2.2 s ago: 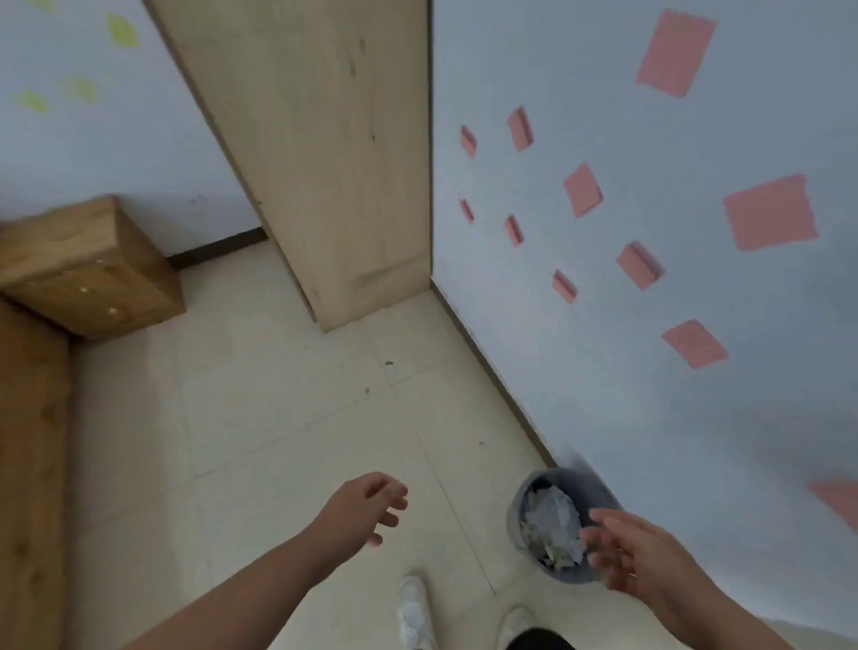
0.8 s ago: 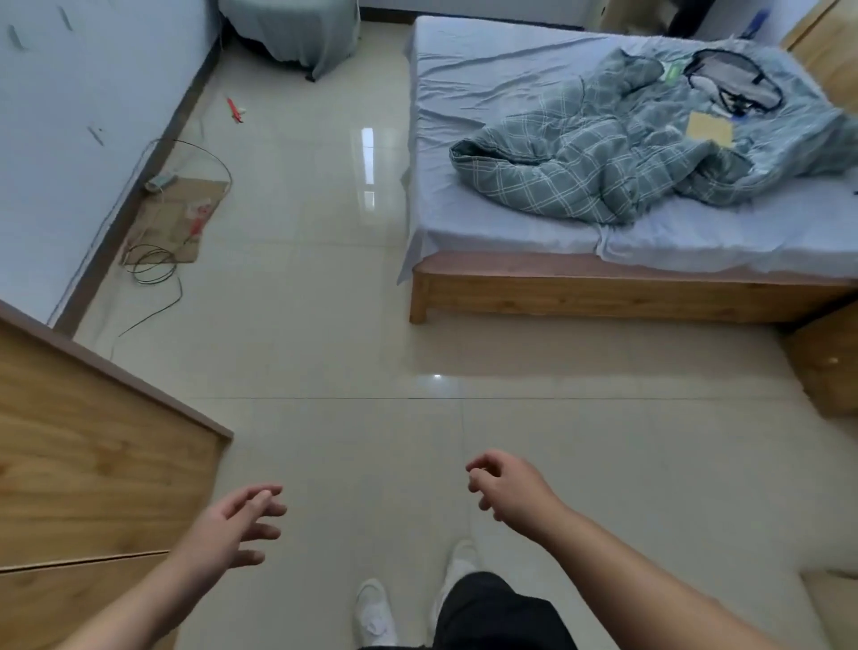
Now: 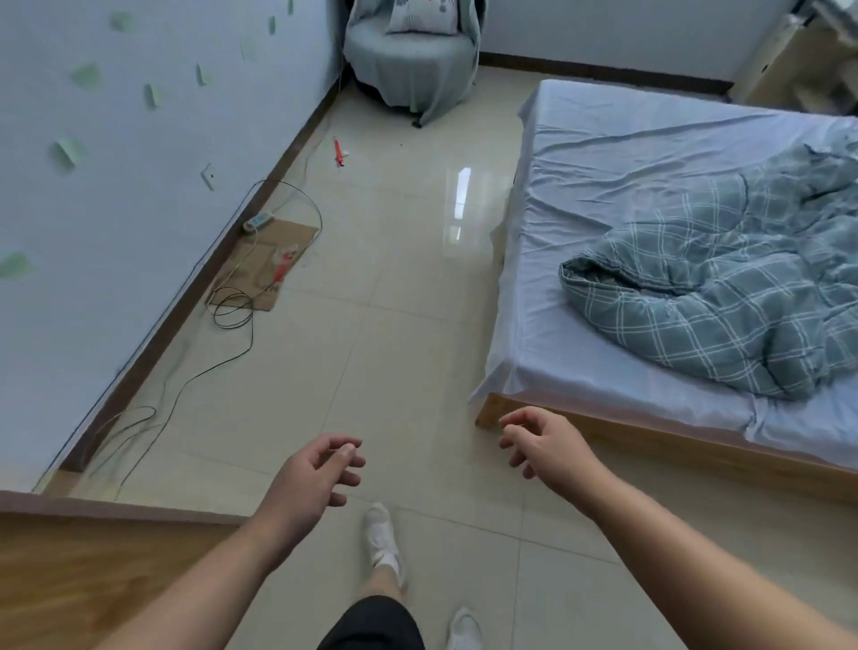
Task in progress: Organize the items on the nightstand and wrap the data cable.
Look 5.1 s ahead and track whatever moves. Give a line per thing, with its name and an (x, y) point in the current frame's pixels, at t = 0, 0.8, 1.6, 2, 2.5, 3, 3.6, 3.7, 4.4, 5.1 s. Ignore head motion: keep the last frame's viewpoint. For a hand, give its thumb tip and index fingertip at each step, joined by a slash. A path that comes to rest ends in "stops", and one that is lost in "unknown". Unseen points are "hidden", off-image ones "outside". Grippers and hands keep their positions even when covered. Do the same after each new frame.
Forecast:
left hand: (343, 449)/(358, 447) (328, 239)/(335, 242) (350, 99)/(355, 101) (381, 44)/(386, 46) (386, 34)/(390, 35) outside outside outside outside outside
right hand: (512, 433)/(501, 430) (484, 295)/(479, 298) (459, 119)/(456, 119) (476, 114)/(473, 116) (490, 8)/(487, 11) (510, 20)/(507, 21) outside outside (634, 16)/(631, 17) (785, 11)/(780, 13)

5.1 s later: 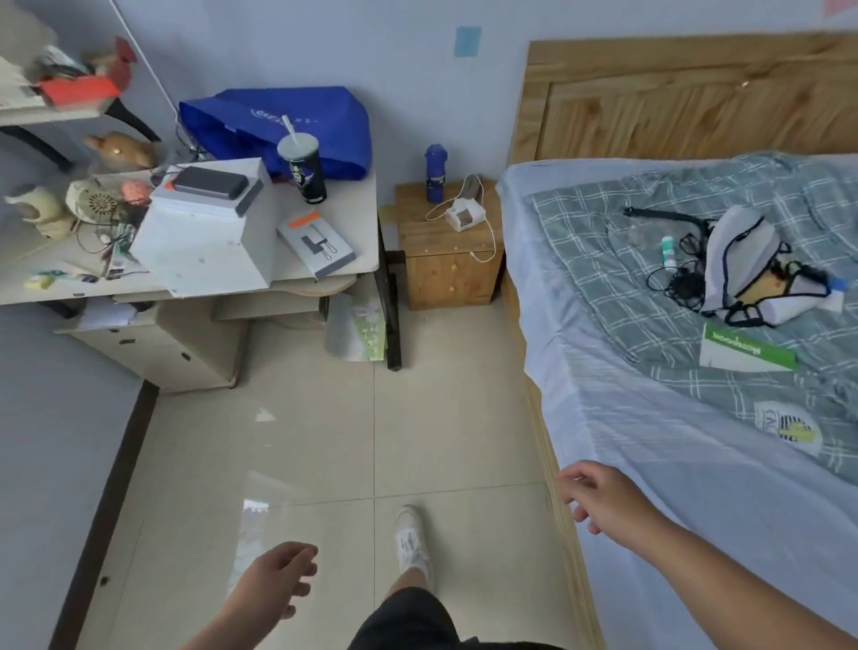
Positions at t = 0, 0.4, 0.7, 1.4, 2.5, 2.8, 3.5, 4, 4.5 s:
white and brown tissue pack: (465, 214) (465, 214) (465, 214) (465, 214) (457, 219) (467, 205) (495, 175) (486, 171) (488, 179)
white USB data cable: (469, 196) (469, 196) (469, 196) (469, 196) (455, 206) (475, 206) (472, 225) (480, 207) (480, 207)
left hand: (310, 557)/(316, 563) (368, 324)/(375, 329) (393, 272)/(399, 277) (415, 178)/(419, 183) (444, 196)/(446, 199) (462, 185)/(464, 187) (487, 191)/(487, 196) (472, 194)/(471, 185) (478, 193)/(458, 179)
right hand: (568, 485)/(562, 493) (573, 423)/(566, 429) (574, 336)/(572, 342) (523, 166)/(521, 170) (473, 223)/(460, 206) (474, 209)/(474, 199) (491, 165)/(491, 178) (478, 165)/(494, 170) (479, 180)/(501, 173)

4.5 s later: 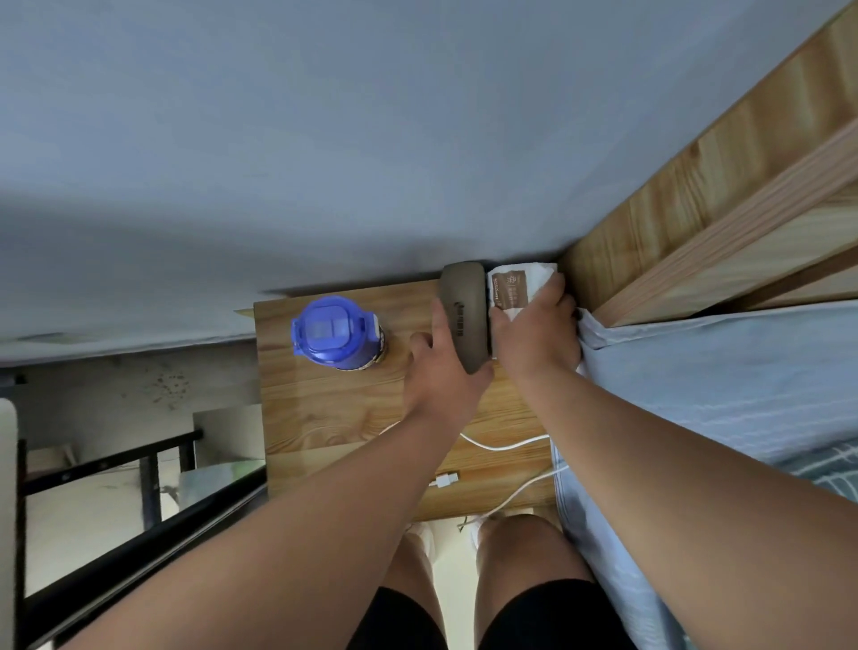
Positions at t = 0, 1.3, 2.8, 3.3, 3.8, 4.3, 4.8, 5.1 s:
white and brown tissue pack: (520, 292) (530, 320) stops
gray-brown glasses case: (465, 315) (466, 346) stops
blue water bottle: (337, 334) (380, 283) hidden hidden hidden hidden hidden hidden
white USB data cable: (493, 448) (425, 447) hidden hidden hidden hidden hidden hidden
left hand: (490, 362)/(432, 298) (423, 316)/(386, 288) unknown
right hand: (492, 305)/(559, 277) (458, 442)/(476, 443) unknown

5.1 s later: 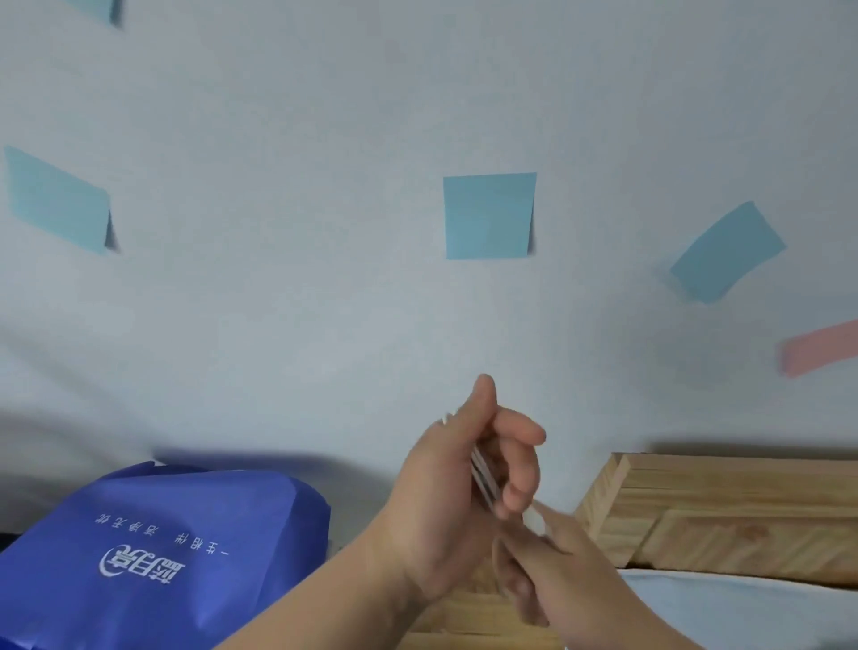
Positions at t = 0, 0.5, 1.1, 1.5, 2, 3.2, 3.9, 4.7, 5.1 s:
white USB data cable: (483, 472) (498, 505) (491, 593) (520, 501) (509, 492) (538, 495) (500, 500) (470, 593) (474, 571)
left hand: (494, 376)/(547, 447) (533, 473)/(534, 598) (546, 478)/(551, 600) (616, 521)/(577, 578) (555, 462)/(524, 490) (522, 454)/(531, 421) (474, 468)/(481, 458) (454, 591)/(454, 591) (461, 573)/(459, 573)
right hand: (479, 502)/(476, 550) (540, 533)/(549, 539) (525, 495)/(522, 531) (550, 481)/(544, 500) (529, 449)/(542, 474) (545, 478)/(533, 444) (521, 527)/(512, 530) (479, 606)/(480, 601) (479, 590)/(476, 581)

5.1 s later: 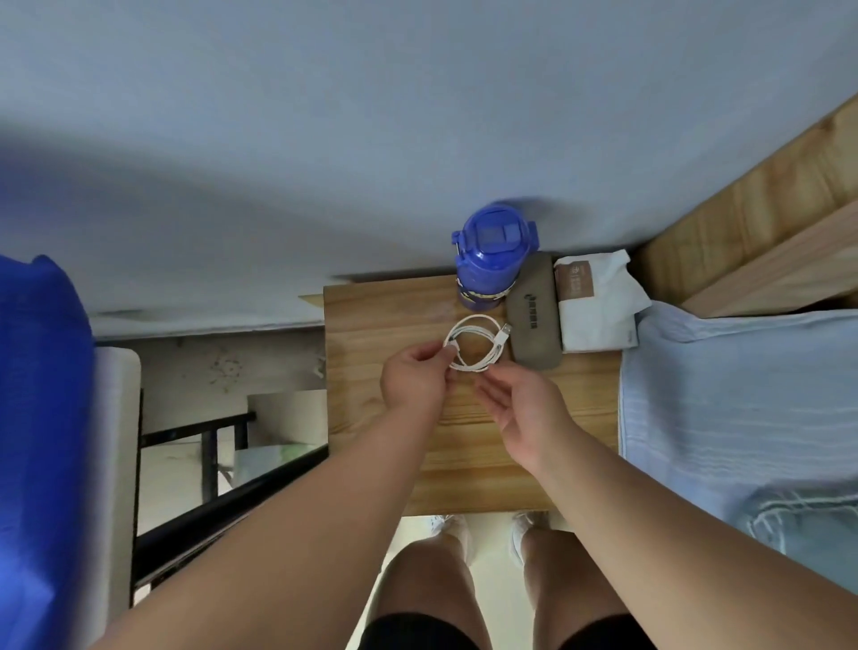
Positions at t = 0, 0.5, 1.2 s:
left hand: (453, 347)/(449, 348) (468, 359)/(449, 352) (453, 350)/(448, 358)
right hand: (485, 371)/(480, 359) (494, 380)/(493, 374) (480, 365)/(480, 348)

